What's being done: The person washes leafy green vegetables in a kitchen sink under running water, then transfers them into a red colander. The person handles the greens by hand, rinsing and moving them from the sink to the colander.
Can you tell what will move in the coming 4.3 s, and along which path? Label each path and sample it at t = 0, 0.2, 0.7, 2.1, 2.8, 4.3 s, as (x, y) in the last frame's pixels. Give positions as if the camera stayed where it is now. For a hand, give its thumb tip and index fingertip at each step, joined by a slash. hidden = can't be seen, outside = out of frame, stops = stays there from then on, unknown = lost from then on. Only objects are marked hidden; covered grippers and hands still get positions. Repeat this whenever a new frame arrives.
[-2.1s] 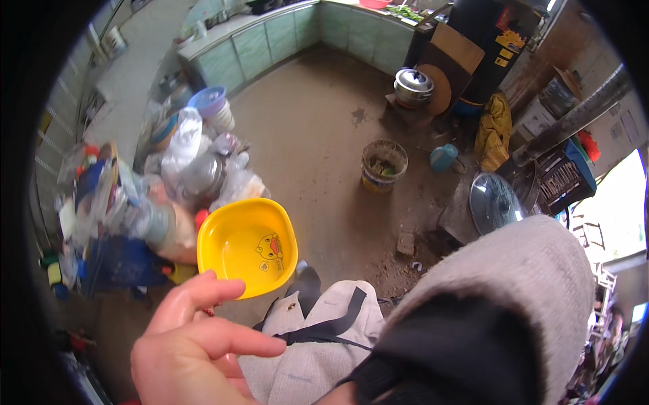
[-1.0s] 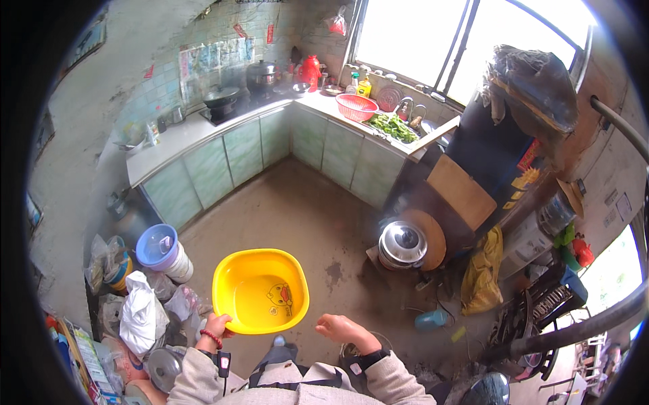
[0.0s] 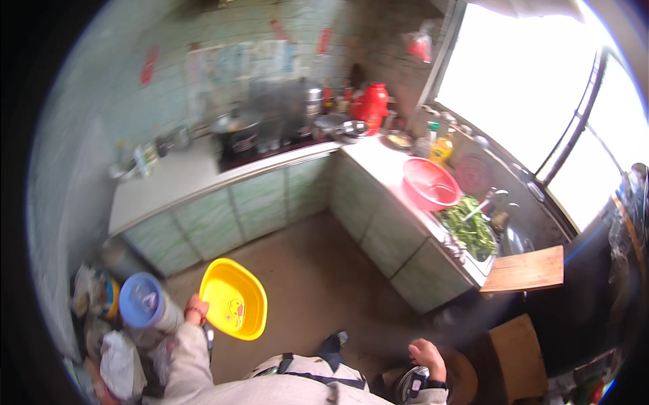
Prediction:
yellow plastic basin: (233, 299) (277, 256) (345, 173) (407, 166) stops
red plastic colander: (431, 184) (431, 184) (431, 184) (419, 156) stops
gray dishcloth: (453, 248) (453, 248) (453, 248) (453, 248) (453, 248) (471, 267)
left hand: (207, 302)/(208, 302) (241, 273)/(241, 273) (312, 196)/(312, 198) (387, 171)/(387, 176) (383, 163)/(385, 172) (401, 193)/(400, 197)
right hand: (410, 347)/(410, 346) (417, 291)/(416, 291) (431, 214)/(428, 220) (429, 181)/(431, 179) (430, 182)/(426, 188) (464, 280)/(472, 274)

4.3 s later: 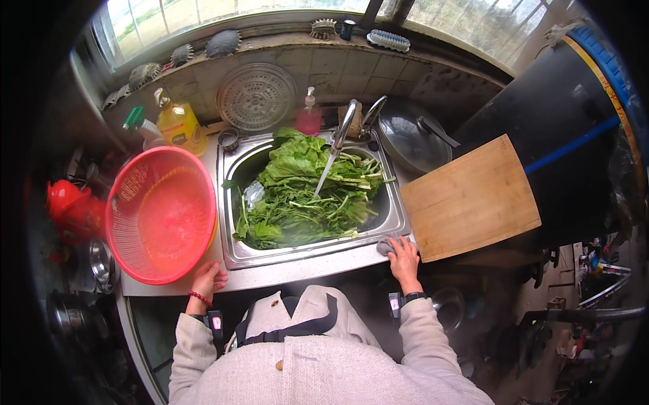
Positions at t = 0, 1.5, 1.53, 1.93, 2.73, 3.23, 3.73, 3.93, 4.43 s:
gray dishcloth: (387, 247) (160, 283) (160, 283) (164, 293) (174, 290) stops
bunch of thin-stemmed greens: hidden hidden hidden hidden (289, 214) (291, 215) (314, 209) (315, 208) (317, 202)
left hand: (216, 263)/(220, 262) (169, 281)/(152, 273) (168, 281)/(152, 274) (172, 296)/(163, 290) (280, 243)/(275, 226) (292, 236)/(288, 223) (297, 207)/(292, 213) (299, 192)/(291, 206) (305, 204)/(304, 202)
right hand: (389, 255)/(390, 240) (290, 256)/(288, 251) (293, 256)/(292, 251) (324, 243)/(324, 234) (313, 241)/(301, 230) (304, 227)/(299, 202) (319, 187)/(317, 187) (319, 191)/(313, 198) (318, 200)/(320, 191)

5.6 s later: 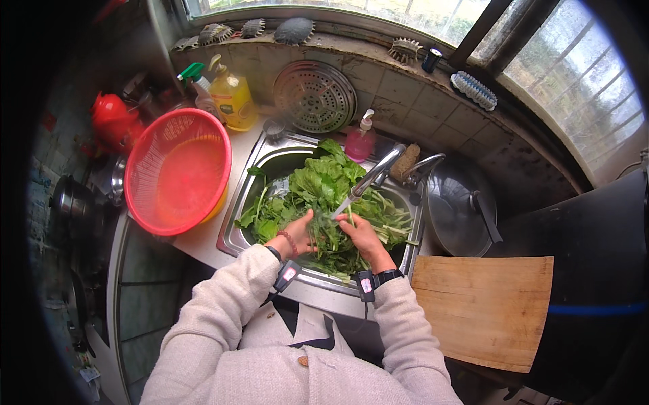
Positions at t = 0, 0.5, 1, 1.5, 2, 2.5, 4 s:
bunch of thin-stemmed greens: (327, 231) (325, 234) (321, 234) (332, 231) (301, 220) (295, 222) (320, 219)
left hand: (314, 211)/(323, 223) (314, 230)/(319, 229) (329, 223)/(331, 221) (336, 221)/(338, 218) (300, 205)/(304, 207) (279, 206)/(285, 207) (327, 225)/(327, 212)
right hand: (338, 224)/(334, 221) (339, 218)/(337, 214) (358, 204)/(331, 211) (370, 219)/(363, 215) (310, 257)/(312, 235) (332, 235)/(335, 225) (340, 213)/(327, 212)

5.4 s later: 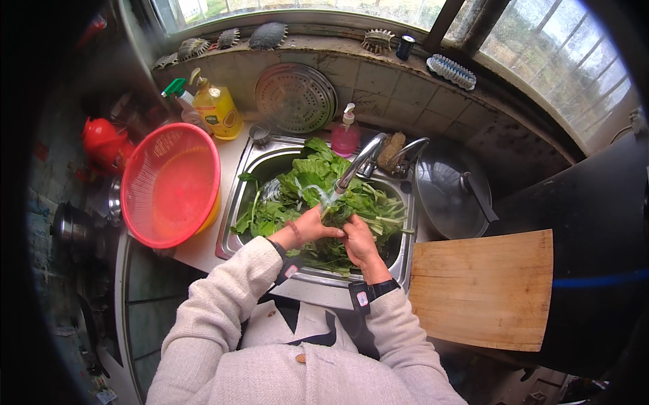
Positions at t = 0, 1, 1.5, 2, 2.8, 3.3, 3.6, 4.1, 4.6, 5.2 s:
bunch of thin-stemmed greens: (336, 214) (273, 161) (264, 166) (191, 172) (196, 187) stops
left hand: (341, 233)/(342, 208) (290, 181)/(286, 163) (281, 181)/(276, 165) (174, 158)/(186, 173) (218, 214)/(221, 198) (212, 228)/(216, 212) (221, 220)/(219, 202) (234, 211)/(225, 188) (283, 261)/(289, 241) (277, 259)/(279, 247)
right hand: (340, 223)/(336, 210) (350, 225)/(345, 218) (339, 230)/(334, 226) (338, 234)/(333, 230) (337, 234)/(333, 231) (333, 234)/(328, 231) (331, 235)/(326, 232) (326, 238)/(323, 232) (306, 251)/(305, 230) (334, 222)/(339, 204)

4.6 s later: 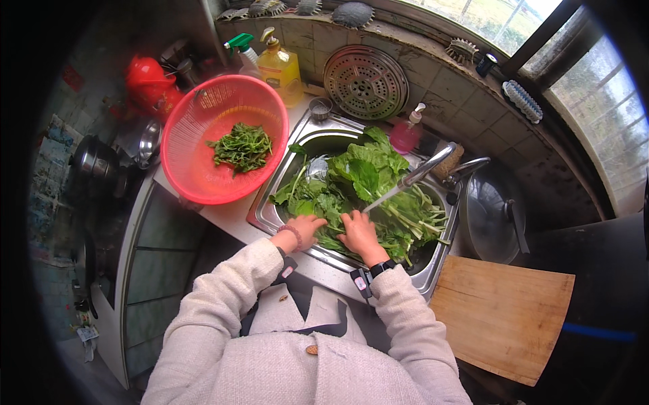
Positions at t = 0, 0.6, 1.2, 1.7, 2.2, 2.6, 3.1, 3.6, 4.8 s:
left hand: (315, 241)/(324, 223) (308, 238)/(313, 226) (305, 202)/(304, 193) (306, 195)/(306, 195) (304, 195)/(295, 189) (311, 187)/(306, 184) (339, 190)/(338, 181) (323, 248)/(329, 242) (335, 224)/(336, 227)
right hand: (341, 237)/(344, 216) (379, 215)/(389, 199) (353, 240)/(350, 227) (364, 266)/(364, 256) (371, 250)/(370, 241) (376, 272)/(376, 263) (382, 253)/(382, 245) (347, 249)/(340, 238) (353, 226)/(350, 215)

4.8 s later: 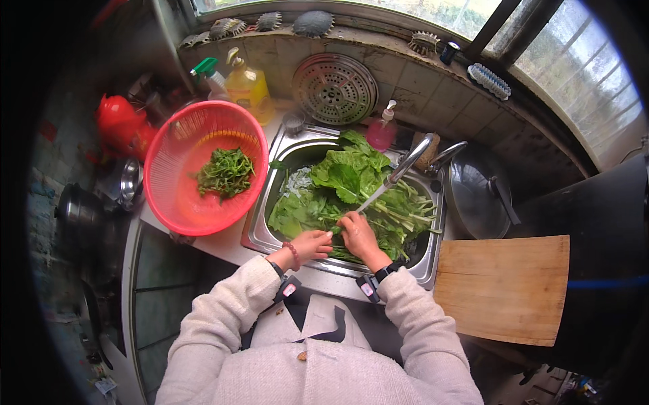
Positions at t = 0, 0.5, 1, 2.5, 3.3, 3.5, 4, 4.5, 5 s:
handful of leafy green stalks: (333, 228) (337, 227) (342, 200) (338, 226) (367, 245) (365, 226) (335, 226) (357, 228) (374, 233)
left hand: (328, 232)/(329, 235) (325, 226)/(329, 227) (323, 203)/(334, 212) (322, 218)/(333, 220) (302, 218)/(303, 212) (305, 216)/(307, 208) (313, 216)/(316, 204) (339, 218)/(343, 193) (374, 244)/(384, 205)
right hand: (346, 231)/(341, 221) (351, 230)/(357, 215) (364, 215)/(365, 198) (346, 251)/(347, 239) (421, 258)/(414, 243) (415, 246)/(411, 229) (346, 222)/(338, 217) (372, 232)/(363, 215) (377, 208)/(366, 209)

